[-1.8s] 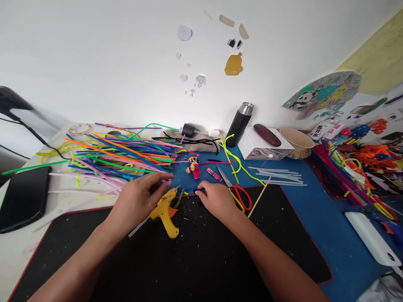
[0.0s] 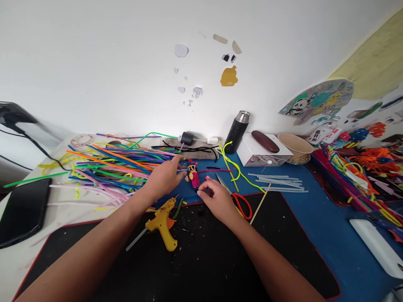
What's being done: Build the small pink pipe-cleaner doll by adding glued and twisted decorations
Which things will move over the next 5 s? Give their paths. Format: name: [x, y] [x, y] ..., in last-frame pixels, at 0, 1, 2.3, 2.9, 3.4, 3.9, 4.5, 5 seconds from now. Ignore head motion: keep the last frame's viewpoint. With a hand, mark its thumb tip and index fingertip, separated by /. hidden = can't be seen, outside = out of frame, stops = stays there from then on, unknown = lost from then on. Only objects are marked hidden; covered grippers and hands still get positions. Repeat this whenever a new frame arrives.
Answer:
pink pipe-cleaner doll: [193, 175] [193, 173] [186, 189] stops
small black pipe-cleaner piece: [197, 190] [191, 183] [191, 191] [197, 190] [200, 191] [188, 218] [181, 224] [181, 229]
left hand: [184, 171]/[184, 159] [181, 179]/[184, 169] [180, 185]/[183, 177] [181, 186]/[184, 179] [177, 190]/[179, 185] [185, 222]/[186, 220] [179, 225]/[178, 231] [178, 230]/[180, 235]
right hand: [199, 192]/[199, 193] [193, 184]/[192, 185] [192, 191]/[192, 192] [199, 191]/[198, 192] [201, 190]/[203, 192] [188, 218]/[192, 220] [180, 227]/[183, 224] [182, 232]/[188, 235]

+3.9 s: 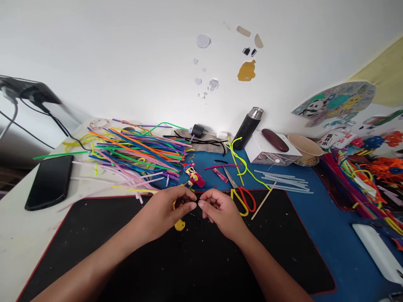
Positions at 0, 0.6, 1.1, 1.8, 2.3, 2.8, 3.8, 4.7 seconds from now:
small black pipe-cleaner piece: [198, 201] [191, 206] [191, 210] [190, 210] [190, 212] [190, 213] [193, 212] [197, 211]
left hand: [195, 204]/[195, 203] [190, 206]/[188, 212] [190, 210]/[189, 216] [190, 209]/[185, 216] [192, 210]/[186, 219] [193, 212]/[188, 220] [197, 210]/[188, 218] [200, 209]/[193, 220]
right hand: [198, 202]/[201, 204] [191, 208]/[192, 207] [192, 213]/[196, 217] [191, 217]/[191, 209] [192, 215]/[190, 212] [193, 216]/[190, 215] [196, 216]/[192, 212] [197, 215]/[195, 212]

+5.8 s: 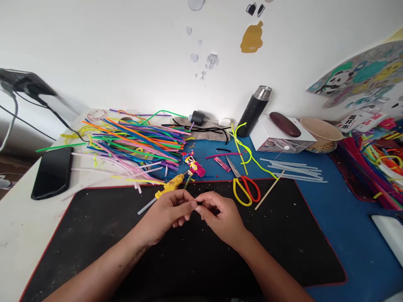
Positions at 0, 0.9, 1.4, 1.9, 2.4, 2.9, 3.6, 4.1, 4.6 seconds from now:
small black pipe-cleaner piece: [197, 203] [198, 203] [202, 201] [208, 189] [210, 185] [216, 188] stops
left hand: [200, 202]/[193, 209] [203, 203]/[193, 210] [204, 202]/[198, 209] [201, 189]/[204, 188] [204, 190]/[206, 193] [206, 192]/[202, 195] [216, 201]/[213, 206] [217, 199]/[214, 206] [217, 198]/[211, 208]
right hand: [198, 206]/[195, 204] [200, 205]/[195, 205] [204, 204]/[202, 200] [219, 192]/[217, 196] [217, 186]/[216, 189] [221, 190]/[217, 188] [217, 201]/[216, 201] [220, 200]/[216, 191] [215, 201]/[213, 199]

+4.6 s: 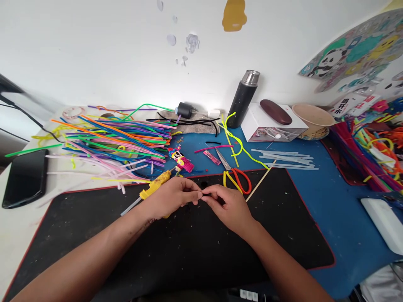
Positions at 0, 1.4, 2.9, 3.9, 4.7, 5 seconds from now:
left hand: [204, 194]/[199, 204] [202, 197]/[201, 204] [200, 191]/[200, 189] [196, 182]/[201, 180] [194, 180]/[201, 177] [200, 188]/[204, 180]
right hand: [203, 196]/[201, 195] [206, 198]/[204, 197] [212, 189]/[209, 188] [211, 182]/[206, 181] [209, 184]/[210, 187] [211, 184]/[203, 187]

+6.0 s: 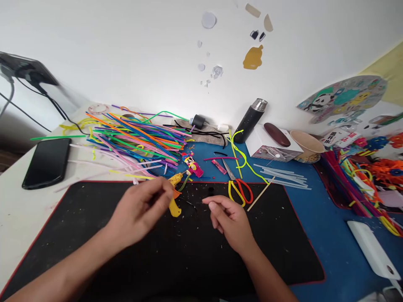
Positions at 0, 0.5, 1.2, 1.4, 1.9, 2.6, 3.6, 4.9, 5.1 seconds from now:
yellow hot glue gun: [173, 193] [171, 192] [171, 191] [171, 191] [168, 187] [187, 194] [237, 198] [239, 195] [237, 194]
blue pipe cleaner: hidden hidden hidden hidden hidden hidden [204, 188] [181, 141] [181, 141]
olive green pipe cleaner: [184, 183] [184, 183] [184, 183] [184, 183] hidden hidden [180, 198] [180, 174] [180, 174]
left hand: [173, 192]/[168, 202] [172, 183]/[166, 179] [172, 187]/[171, 173] [172, 188]/[171, 172] [170, 185]/[161, 160] [192, 195]/[185, 168] [186, 184]/[184, 187] [208, 187]/[208, 190] [209, 186]/[209, 189]
right hand: [210, 201]/[202, 204] [203, 206]/[197, 209] [186, 217]/[177, 218] [184, 218]/[175, 219] [183, 220]/[182, 202] [193, 213]/[190, 191] [229, 199]/[223, 200] [235, 196]/[224, 197] [231, 195]/[221, 197]

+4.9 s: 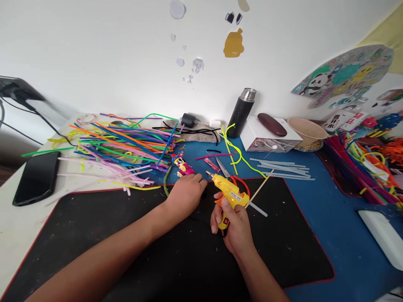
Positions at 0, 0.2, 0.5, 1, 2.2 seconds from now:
yellow hot glue gun: [230, 195] [227, 194] [228, 193] [199, 183] [185, 183]
small black pipe-cleaner piece: [206, 186] [205, 186] [200, 189] [158, 167] [154, 164]
left hand: [201, 187]/[201, 190] [201, 187]/[203, 189] [197, 191]/[198, 193] [163, 169]/[160, 168] [156, 168]/[153, 167]
right hand: [224, 196]/[214, 197] [220, 195]/[211, 198] [221, 195]/[213, 197] [188, 186]/[188, 191] [173, 188]/[182, 208]

